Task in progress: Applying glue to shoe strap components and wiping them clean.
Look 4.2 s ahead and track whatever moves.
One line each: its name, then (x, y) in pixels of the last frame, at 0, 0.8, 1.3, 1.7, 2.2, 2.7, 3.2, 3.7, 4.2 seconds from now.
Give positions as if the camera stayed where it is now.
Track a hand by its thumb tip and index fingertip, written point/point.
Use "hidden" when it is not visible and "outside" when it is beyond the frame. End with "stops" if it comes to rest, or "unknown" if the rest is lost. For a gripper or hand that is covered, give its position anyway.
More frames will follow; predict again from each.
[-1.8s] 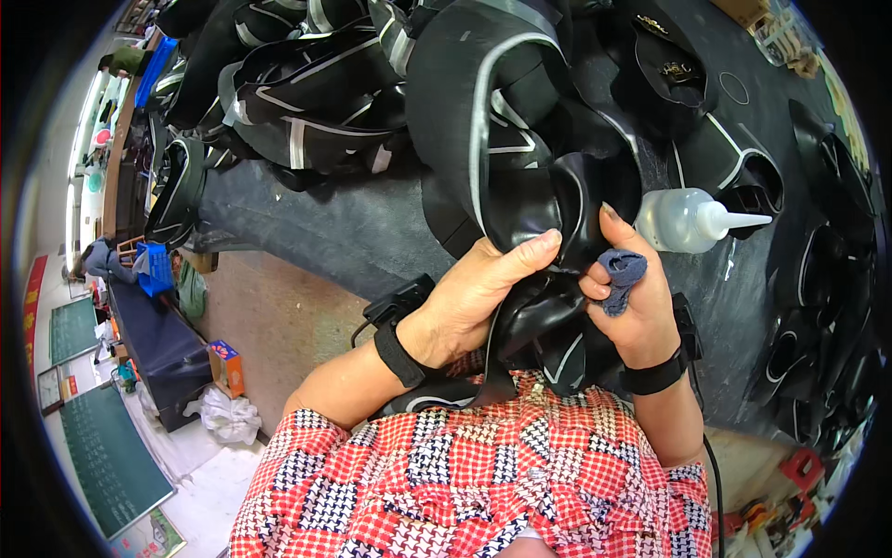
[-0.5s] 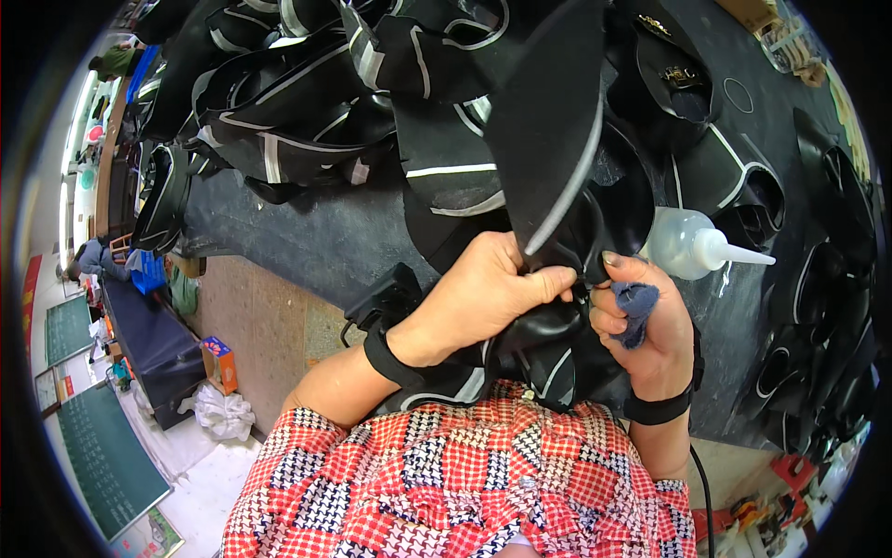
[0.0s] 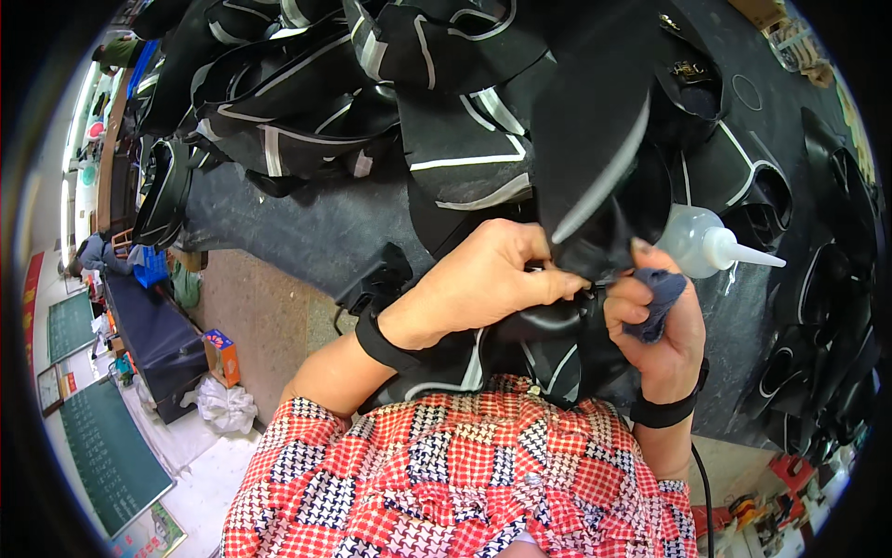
clear plastic squeeze bottle: (700, 243) (700, 243) (696, 240) (697, 281) (696, 273) (694, 271) (734, 278) (781, 301) (788, 259)
small blue cloth: (655, 300) (647, 325) hidden hidden hidden hidden (715, 329) (756, 338) hidden
black shoe upper with white trim: (602, 160) (589, 168) (591, 169) (595, 159) (604, 168) (601, 167) (598, 145) (545, 142) (574, 150)
left hand: (570, 286)/(575, 281) (570, 273)/(559, 302) (578, 276)/(550, 316) (568, 269)/(544, 305) (576, 283)/(546, 306) (577, 281)/(548, 304) (571, 252)/(551, 293) (501, 287)/(490, 301) (501, 442)/(492, 319)
right hand: (641, 242)/(637, 255) (636, 269)/(620, 276) (662, 264)/(716, 222) (687, 297)/(719, 248) (704, 300)/(712, 243) (706, 294)/(708, 240) (714, 300)/(752, 248) (773, 305)/(798, 289) (770, 282)/(789, 272)

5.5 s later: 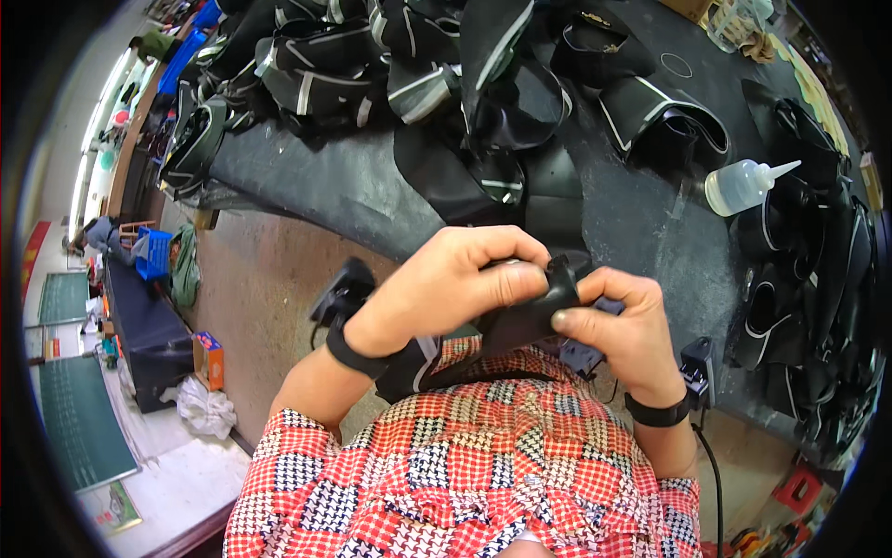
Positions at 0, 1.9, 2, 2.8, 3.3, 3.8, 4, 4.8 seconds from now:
clear plastic squeeze bottle: (740, 187) (737, 201) (740, 203) (740, 245) (744, 257) (741, 252) (742, 253) (736, 194)
small blue cloth: (592, 342) hidden hidden hidden hidden hidden hidden (734, 234)
black leather shoe upper: (509, 318) (639, 313) (650, 317) (632, 311) (635, 320) (633, 318) (636, 318) (639, 310)
left hand: (532, 292)/(535, 266) (671, 284)/(664, 260) (677, 286)/(672, 263) (663, 281)/(659, 265) (664, 293)/(661, 277) (661, 289)/(658, 276) (662, 288)/(659, 275) (667, 276)/(658, 257)
right hand: (558, 319)/(560, 309) (707, 211)/(741, 191) (713, 217)/(747, 197) (734, 265)/(753, 217) (746, 284)/(750, 236) (746, 277)/(747, 232) (749, 278)/(749, 232) (718, 237)/(740, 208)

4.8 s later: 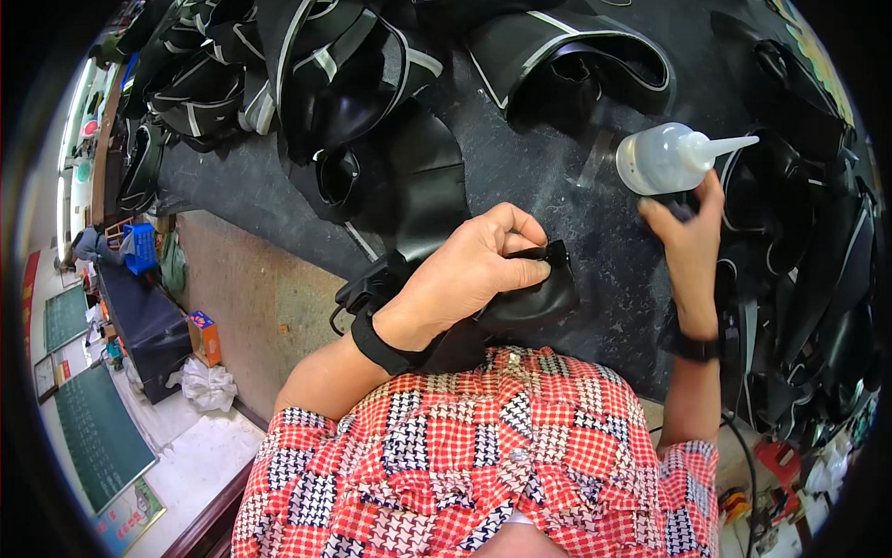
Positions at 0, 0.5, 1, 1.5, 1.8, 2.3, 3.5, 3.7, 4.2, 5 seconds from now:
small blue cloth: (679, 206) (572, 284) (603, 264) (591, 259) (627, 274) (596, 257) (585, 288) (572, 268) (583, 293) (593, 287)
black leather shoe upper: (523, 304) (529, 330) (537, 321) (552, 324) (538, 316) (558, 317) (552, 330) (522, 291) (546, 336) (555, 335)
left hand: (548, 272)/(542, 245) (551, 297)/(561, 255) (551, 288)/(556, 215) (546, 302)/(569, 212) (556, 291)/(555, 220) (553, 304)/(573, 214) (543, 312)/(573, 228) (533, 330)/(591, 267) (546, 318)/(572, 236) (547, 323)/(582, 232)
right hand: (650, 211)/(691, 171) (559, 288)/(566, 273) (613, 236)/(615, 235) (572, 250)/(581, 247) (612, 260)/(614, 245) (578, 244)/(590, 241) (565, 278)/(570, 267) (571, 266)/(576, 254) (561, 289)/(560, 269) (565, 290)/(567, 271)

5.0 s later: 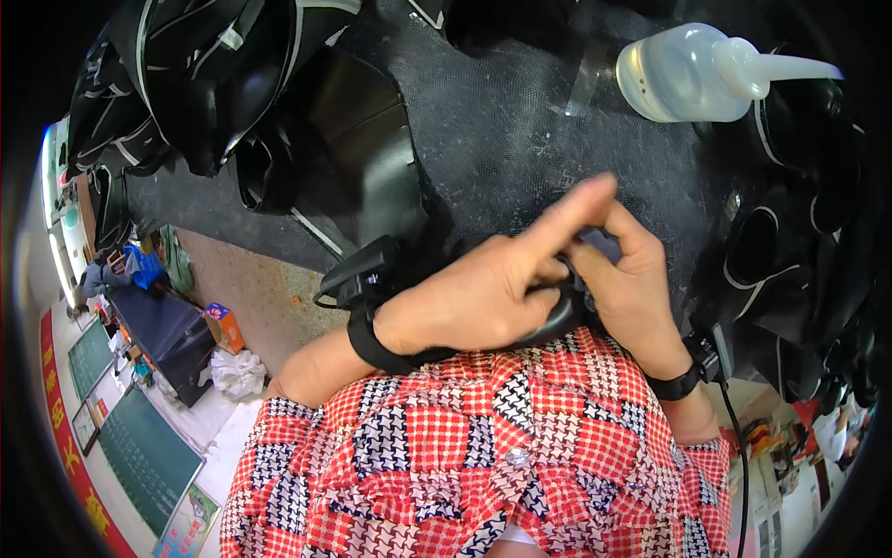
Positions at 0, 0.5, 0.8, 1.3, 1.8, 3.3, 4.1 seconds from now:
small blue cloth: (596, 248) (597, 263) (589, 250) (626, 273) (648, 243) (587, 271) (616, 267)
black leather shoe upper: (551, 318) (535, 325) (536, 310) (529, 337) (535, 332) (533, 329) (525, 335)
left hand: (541, 301)/(576, 178) (542, 300)/(569, 178) (533, 314)/(584, 199) (545, 321)/(563, 192) (555, 316)/(575, 191) (553, 312)/(564, 175) (552, 318)/(571, 184)
right hand: (560, 255)/(561, 229) (572, 267)/(576, 239) (572, 247)/(582, 238) (616, 257)/(611, 242) (640, 219)/(643, 204) (567, 272)/(581, 253) (587, 283)/(587, 252)

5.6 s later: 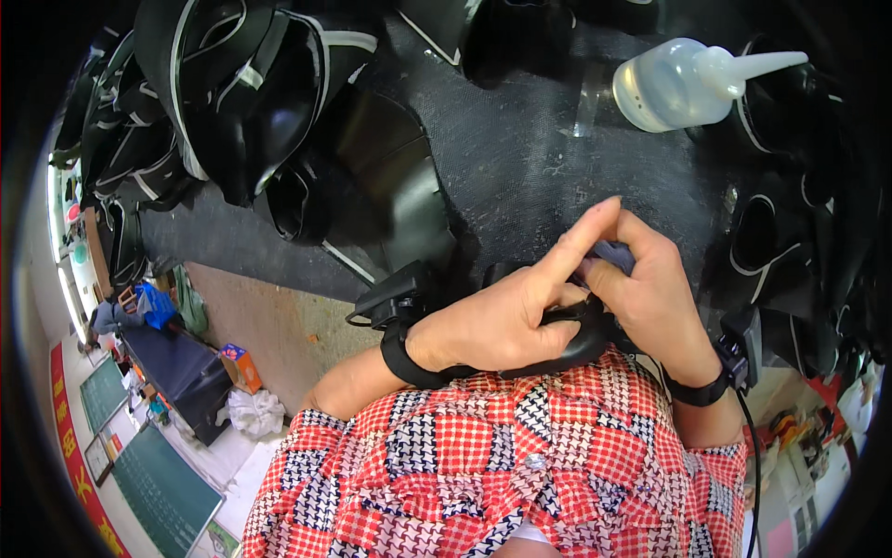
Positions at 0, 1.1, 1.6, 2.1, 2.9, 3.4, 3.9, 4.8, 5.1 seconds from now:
small blue cloth: (609, 257) (821, 485) hidden hidden (584, 346) (597, 293) (577, 268) (663, 147) (669, 141)
black leather shoe upper: (571, 342) (754, 463) (795, 380) (811, 329) hidden hidden hidden hidden hidden
black shoe upper with gold buckle: (362, 188) (362, 188) (362, 188) (362, 188) (431, 252) (427, 221) (408, 202) (424, 199) (414, 198)
left hand: (567, 331)/(597, 198) (485, 256)/(510, 185) (389, 252)/(397, 212) (381, 327)/(367, 306) (467, 328)/(482, 311) (505, 291)/(499, 268) (517, 253)/(500, 200) (528, 227)/(518, 184) (524, 221)/(509, 175)
right hand: (591, 254)/(593, 236) (786, 510)/(821, 442) unknown

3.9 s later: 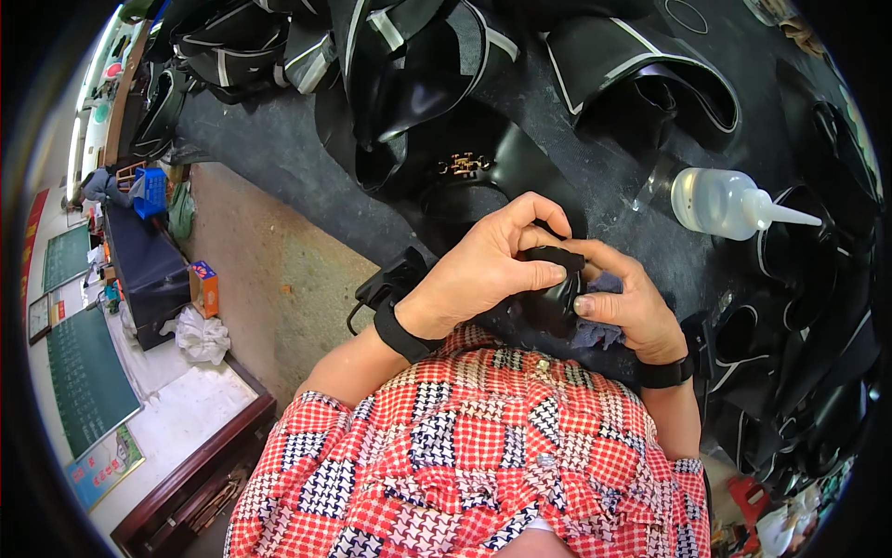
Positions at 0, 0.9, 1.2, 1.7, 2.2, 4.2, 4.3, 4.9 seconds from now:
clear plastic squeeze bottle: (722, 204) (720, 197) (720, 194) (674, 294) (712, 293) (707, 220) stops
small blue cloth: (599, 310) (692, 245) (697, 242) (693, 328) (720, 336) (711, 264) (710, 266) (579, 289)
black shoe upper with gold buckle: (488, 202) (494, 205) (487, 200) (492, 227) (492, 233) (503, 224) (505, 221) (487, 215)
left hand: (564, 279)/(566, 234) (571, 264)/(574, 227) (572, 258)/(572, 217) (574, 310)/(587, 267) (573, 312)/(584, 274) (570, 293)/(574, 258) (570, 292)/(576, 256) (559, 279)/(570, 233)
right hand: (577, 311)/(557, 252) (689, 217)/(730, 180) (698, 203)/(724, 182) (677, 306)/(701, 263) (737, 305)/(734, 265) (686, 238)/(722, 213) (683, 236)/(718, 212) (556, 291)/(569, 267)

